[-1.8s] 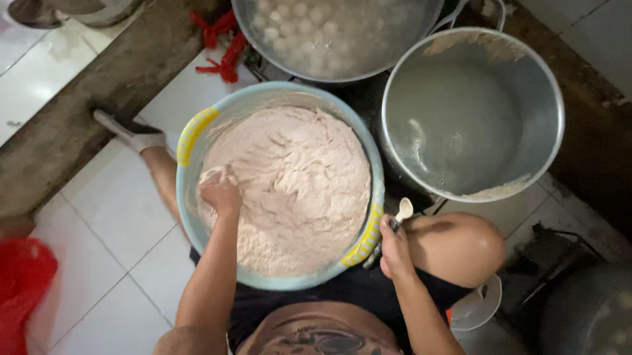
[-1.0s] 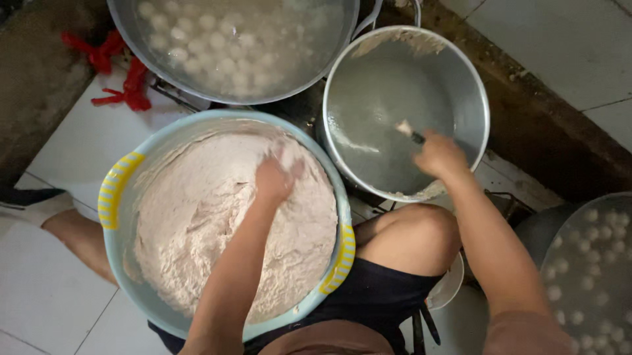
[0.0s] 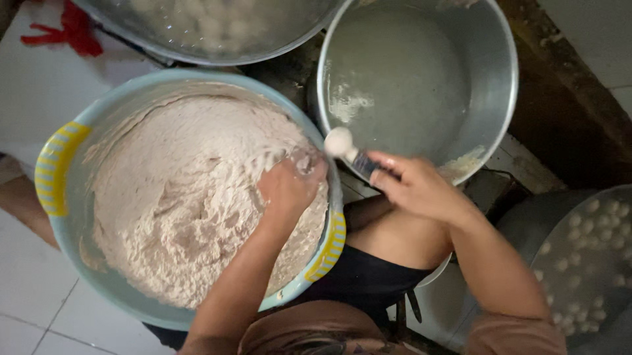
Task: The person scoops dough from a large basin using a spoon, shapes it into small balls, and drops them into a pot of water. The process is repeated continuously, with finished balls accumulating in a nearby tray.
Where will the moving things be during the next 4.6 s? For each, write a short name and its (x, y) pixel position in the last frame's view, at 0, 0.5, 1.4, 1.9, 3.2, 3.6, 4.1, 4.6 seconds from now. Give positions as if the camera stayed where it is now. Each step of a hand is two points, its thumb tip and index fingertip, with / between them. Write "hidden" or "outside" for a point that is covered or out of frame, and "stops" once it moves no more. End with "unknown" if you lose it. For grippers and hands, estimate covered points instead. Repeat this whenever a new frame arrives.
small white spoon with black handle: (357, 158) (356, 172) (355, 176) (386, 129) (346, 191) (387, 146) (355, 191) (371, 180)
pale pink dough: (207, 199) (210, 199) (208, 201) (221, 201) (210, 202) stops
left hand: (322, 167)/(307, 160) (338, 169)/(321, 163) (339, 170)/(326, 165) (174, 193)/(180, 189) (333, 166)/(324, 166) (333, 167)/(319, 158) (342, 187)/(319, 160) (341, 180)/(324, 167)
right hand: (377, 178)/(367, 158) (371, 191)/(362, 163) (372, 196)/(362, 169) (399, 153)/(394, 125) (364, 208)/(352, 183) (400, 161)/(394, 138) (377, 206)/(363, 183) (389, 197)/(381, 170)

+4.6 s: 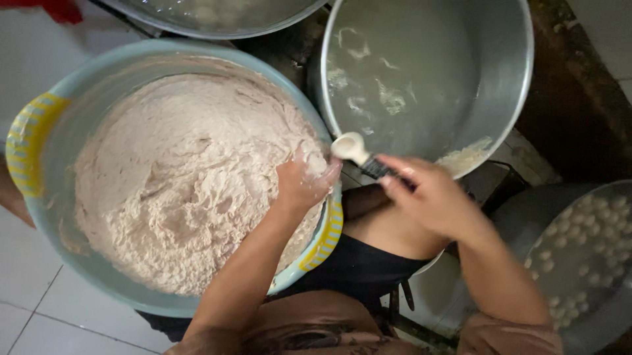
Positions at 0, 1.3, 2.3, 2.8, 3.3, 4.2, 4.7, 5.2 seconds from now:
small white spoon with black handle: (368, 163) (420, 111) (376, 144) (348, 174) (384, 129) (380, 127) (355, 165) (379, 134)
left hand: (336, 162)/(318, 148) (216, 82)/(197, 65) (323, 156)/(299, 160) (336, 167)/(323, 158) (325, 148)/(314, 151) (315, 154)/(284, 156) (337, 163)/(323, 155) (329, 152)/(306, 154)
right hand: (387, 181)/(379, 152) (437, 129)/(437, 112) (388, 163)/(380, 133) (366, 196)/(356, 164) (399, 147)/(395, 121) (387, 147)/(385, 120) (374, 189)/(366, 160) (391, 151)/(385, 124)

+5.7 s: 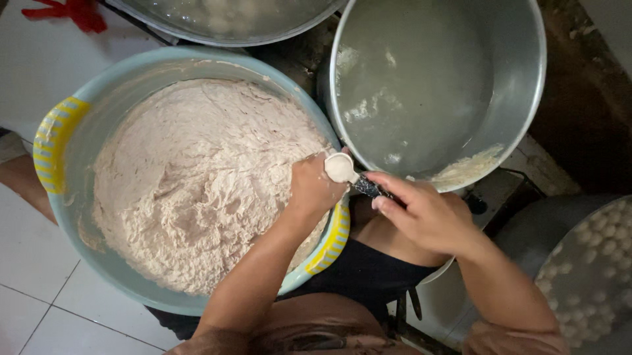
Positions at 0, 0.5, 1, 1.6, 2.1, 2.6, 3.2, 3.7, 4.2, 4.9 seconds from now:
small white spoon with black handle: (359, 181) (399, 134) (357, 179) (389, 121) (360, 176) (398, 137) (368, 174) (387, 160) (367, 174) (412, 108)
left hand: (349, 172)/(336, 163) (344, 159)/(329, 164) (335, 173)/(316, 156) (336, 156)/(312, 168) (343, 169)/(330, 162) (341, 158)/(328, 159) (343, 172)/(318, 166) (345, 168)/(333, 165) (316, 160)/(282, 159) (342, 153)/(319, 166)
right hand: (380, 199)/(367, 171) (411, 154)/(408, 130) (377, 195)/(360, 175) (402, 142)/(401, 116) (383, 200)/(373, 173) (411, 156)/(407, 130) (389, 196)/(374, 167) (403, 184)/(397, 158) (386, 193)/(371, 170) (422, 140)/(423, 121)

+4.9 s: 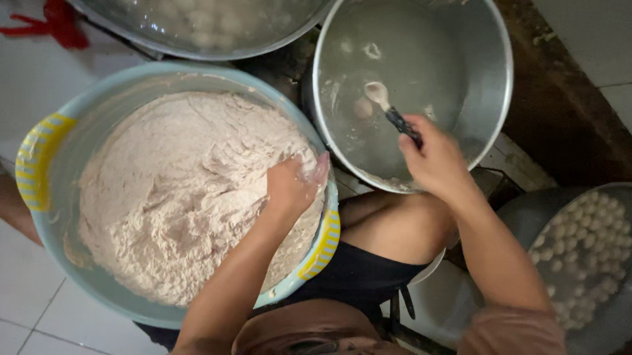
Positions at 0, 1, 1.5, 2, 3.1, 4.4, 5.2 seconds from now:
small white spoon with black handle: (391, 114) (373, 160) (368, 159) (354, 179) (347, 193) (439, 98) (355, 173)
pale pink dough: (199, 197) (198, 195) (196, 198) (196, 196) (196, 196) (219, 195) (198, 192)
left hand: (328, 159)/(306, 173) (329, 166)/(316, 168) (328, 171)/(300, 174) (336, 177)/(322, 175) (338, 177)/(323, 179) (60, 177)/(71, 178) (318, 170)/(311, 163)
right hand: (403, 144)/(403, 126) (387, 180)/(383, 154) (386, 185)/(378, 155) (375, 199)/(365, 169) (365, 210)/(354, 184) (448, 118)/(449, 103) (377, 194)/(369, 170)

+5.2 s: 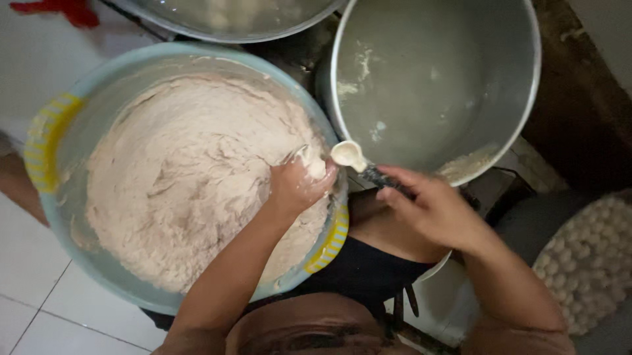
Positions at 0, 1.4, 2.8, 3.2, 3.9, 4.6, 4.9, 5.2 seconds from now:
small white spoon with black handle: (367, 171) (375, 166) (385, 117) (398, 145) (392, 141) (368, 173) (397, 134) (365, 174)
left hand: (329, 165)/(322, 158) (335, 166)/(319, 162) (327, 175)/(309, 168) (342, 160)/(328, 165) (339, 160)/(320, 164) (339, 171)/(321, 159) (342, 158)/(323, 158) (347, 169)/(332, 162)
right hand: (389, 193)/(381, 168) (395, 188)/(380, 162) (398, 137)/(395, 109) (399, 172)/(402, 149) (408, 160)/(402, 134) (389, 197)/(377, 171) (413, 159)/(410, 130) (382, 198)/(374, 165)

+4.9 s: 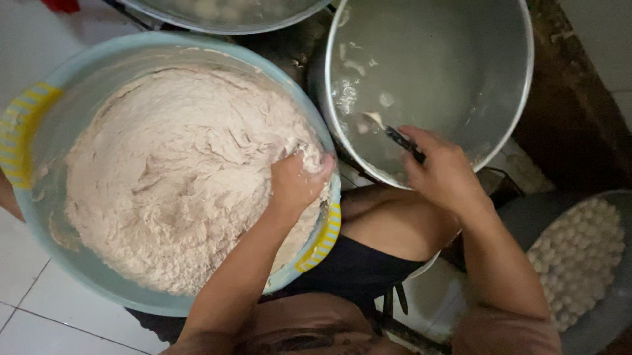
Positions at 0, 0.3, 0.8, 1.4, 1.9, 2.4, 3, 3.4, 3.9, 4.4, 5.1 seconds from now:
small white spoon with black handle: (390, 131) (357, 172) (369, 155) (395, 126) (345, 181) (392, 131) (357, 172) (395, 132) (346, 181) (387, 124) (407, 119)
left hand: (333, 154)/(315, 154) (339, 166)/(323, 158) (265, 113)/(236, 118) (315, 146)/(309, 150) (335, 169)/(320, 159) (330, 152)/(316, 154) (328, 169)/(308, 159) (328, 155)/(316, 157) (333, 176)/(313, 164) (94, 136)/(63, 131) (307, 99)/(299, 95)
right hand: (405, 157)/(403, 127) (374, 196)/(366, 162) (384, 178)/(375, 148) (400, 157)/(400, 130) (364, 200)/(351, 173) (400, 157)/(397, 128) (378, 194)/(364, 167) (409, 159)/(407, 131) (364, 199)/(352, 173) (399, 147)/(395, 119) (418, 139)/(418, 115)

